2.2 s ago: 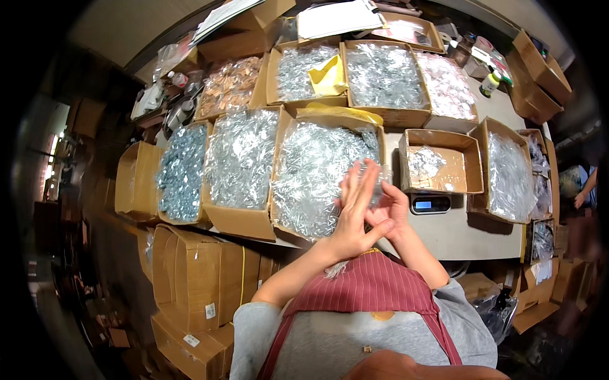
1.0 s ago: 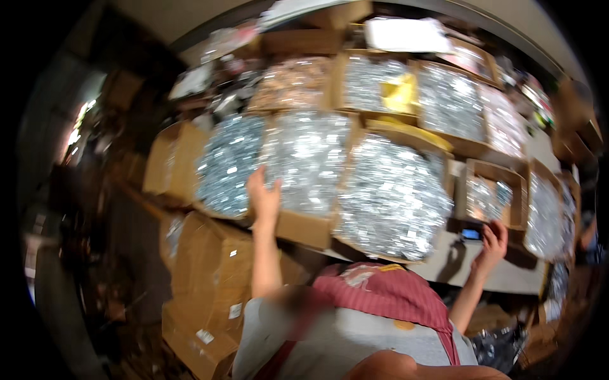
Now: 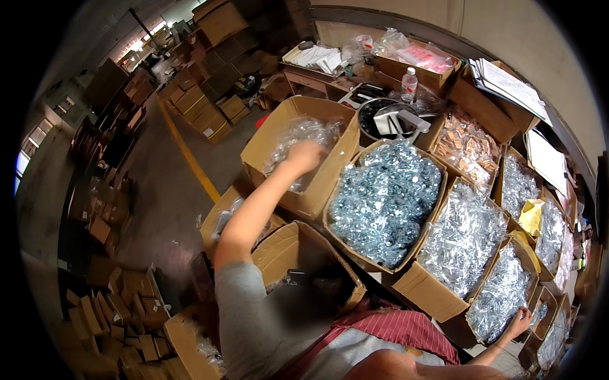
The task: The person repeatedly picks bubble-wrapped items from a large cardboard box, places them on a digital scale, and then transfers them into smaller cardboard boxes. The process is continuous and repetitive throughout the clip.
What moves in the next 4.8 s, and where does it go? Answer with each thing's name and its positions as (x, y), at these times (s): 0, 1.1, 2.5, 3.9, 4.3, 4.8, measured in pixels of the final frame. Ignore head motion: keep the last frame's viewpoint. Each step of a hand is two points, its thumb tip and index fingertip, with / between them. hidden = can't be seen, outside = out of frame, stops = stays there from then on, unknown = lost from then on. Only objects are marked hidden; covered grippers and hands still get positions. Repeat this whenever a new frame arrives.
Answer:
wrapped pack of silver plates: hidden hidden (226, 198) (547, 311) (547, 311) hidden
left hand: (322, 156)/(321, 154) (311, 131)/(309, 129) (213, 207)/(214, 214) (545, 298)/(544, 296) (392, 253)/(397, 246) (299, 294)/(293, 287)
right hand: (522, 311)/(522, 310) (523, 305)/(525, 305) (523, 312)/(525, 313) (501, 308)/(513, 302) (510, 308)/(517, 301) (523, 299)/(527, 295)

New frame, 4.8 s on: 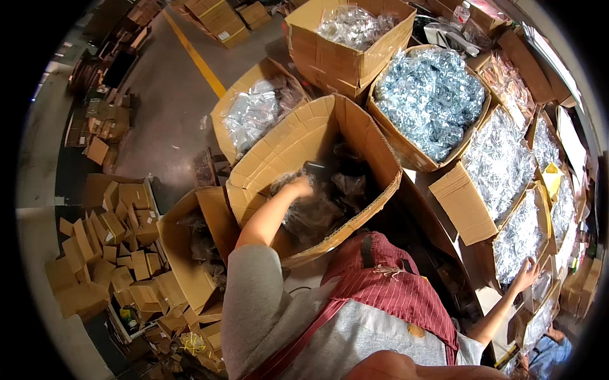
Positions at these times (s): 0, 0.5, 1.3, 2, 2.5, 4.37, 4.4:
bunch of bagged black brackets: hidden hidden hidden hidden (294, 202) (239, 214) (238, 217)
left hand: (311, 191)/(305, 184) (323, 192)/(325, 187) (300, 232)/(307, 224) (286, 254)/(302, 252) (295, 197)/(302, 197) (227, 216)/(225, 197) (226, 217)/(224, 198)
right hand: (529, 259)/(532, 258) (530, 264)/(534, 263) (534, 269)/(536, 269) (533, 268)/(535, 268) (531, 267)/(533, 267) (337, 180)/(323, 174) (334, 183)/(320, 178)

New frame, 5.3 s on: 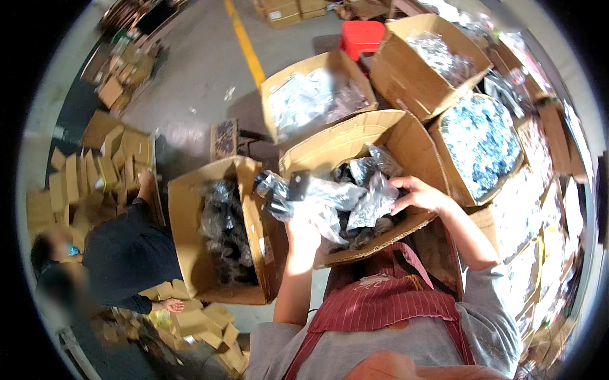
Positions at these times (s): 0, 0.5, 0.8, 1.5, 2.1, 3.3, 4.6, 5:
small cardboard tray: hidden (519, 329) (519, 329) (519, 329) (515, 321) (524, 377) outside outside
bunch of bagged black brackets: (306, 199) (434, 241) (470, 324) (488, 353) (515, 335) (518, 320) (517, 357) hidden
clear bag with dark metal part: (373, 201) (456, 262) (468, 341) hidden hidden hidden hidden hidden
left hand: (309, 203)/(313, 197) (431, 263)/(438, 246) (457, 341)/(470, 325) (490, 346)/(487, 347) (512, 345)/(517, 327) (522, 318)/(520, 317) (517, 356)/(520, 351) (539, 323)/(540, 320)
right hand: (392, 207)/(384, 201) (432, 283)/(448, 252) (451, 349)/(467, 333) (469, 378)/(484, 365) (509, 347)/(504, 339) (516, 378)/outside outside outside

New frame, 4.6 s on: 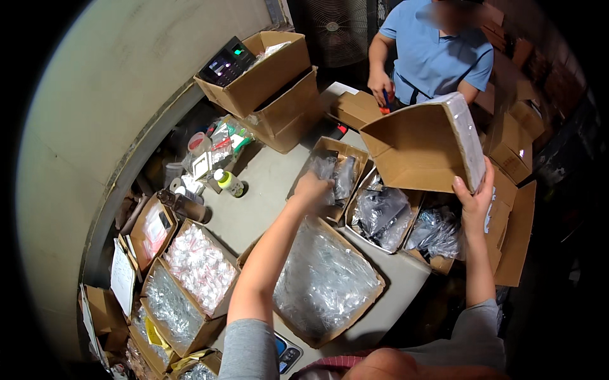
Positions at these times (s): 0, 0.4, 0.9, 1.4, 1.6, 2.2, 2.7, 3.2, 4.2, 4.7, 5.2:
small cardboard tray: (424, 147) (350, 220) (241, 352) (247, 344) stops
small bags of copper and silver parts: hidden hidden hidden hidden (146, 365) (164, 346) (150, 347) (188, 331) (245, 347) (257, 341) (257, 341)
left hand: (326, 182)/(317, 175) (233, 244)/(230, 235) (163, 367)/(161, 358) outside (150, 368)/(141, 366) (156, 343)/(154, 339) (138, 338)/(141, 339) (188, 326)/(180, 317) (239, 340)/(233, 326) (193, 260)/(195, 266) (266, 258)/(265, 255)
right hand: (458, 178)/(479, 154) (429, 236)/(421, 208) (277, 338)/(279, 314) (301, 314)/(306, 307) (347, 308)/(341, 304) (348, 325)/(347, 320) (344, 330)/(343, 325) (340, 336)/(340, 330) (366, 316)/(363, 310) (369, 311)/(367, 312) (365, 314)/(365, 318)

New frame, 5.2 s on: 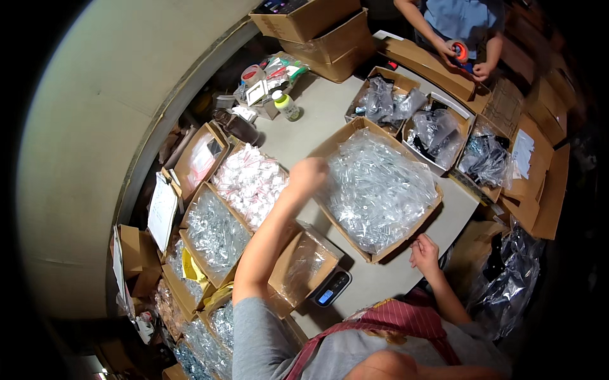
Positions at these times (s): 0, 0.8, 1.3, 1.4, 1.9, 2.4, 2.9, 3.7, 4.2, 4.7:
clear bag of silver screws: hidden hidden hidden hidden (228, 358) (239, 327) (296, 263) stops
clear bag of bluish metal parts: hidden hidden hidden hidden hidden hidden hidden (215, 372) outside outside
left hand: (324, 171)/(322, 169) (274, 295)/(261, 275) (237, 318)/(228, 314) (221, 330)/(215, 329) (228, 359)/(226, 357) (223, 332)/(224, 327) (236, 308)/(241, 292) (222, 366)/(219, 363) outside outside/(170, 379)
right hand: (416, 243)/(415, 247) (422, 231)/(420, 235) (416, 241)/(413, 235) (409, 255)/(409, 247) (397, 274)/(398, 263) (390, 283)/(392, 273) (384, 288)/(387, 275) (356, 273)/(363, 264) (359, 290)/(365, 281) (366, 285)/(370, 275)

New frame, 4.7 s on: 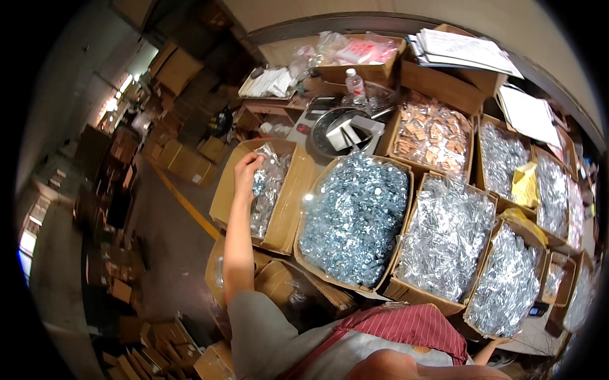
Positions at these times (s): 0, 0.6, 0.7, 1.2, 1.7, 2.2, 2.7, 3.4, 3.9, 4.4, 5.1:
clear bag of bluish metal parts: (260, 179) (496, 271) (517, 288) (564, 297) hidden hidden hidden hidden hidden hidden hidden
wrapped pack of silver plates: hidden hidden hidden hidden hidden hidden (252, 255) (256, 285) (467, 312) (560, 284) (560, 284)
left hand: (260, 158)/(263, 157) (503, 246)/(505, 236) (529, 273)/(528, 268) (550, 284)/(550, 280) (300, 277)/(303, 267) (254, 269)/(247, 257) (266, 251)/(262, 246) (259, 289)/(240, 256) (412, 329)/(421, 303) (301, 288)/(302, 280) (329, 320)/(327, 318)
right hand: (510, 324)/(517, 323) (517, 316)/(522, 312) (516, 315)/(521, 312) (513, 323)/(517, 317) (512, 327)/(515, 321) (465, 307)/(469, 299) (517, 282)/(511, 278) (504, 276)/(509, 264) (477, 332)/(470, 321) (499, 307)/(497, 301) (477, 290)/(479, 282)

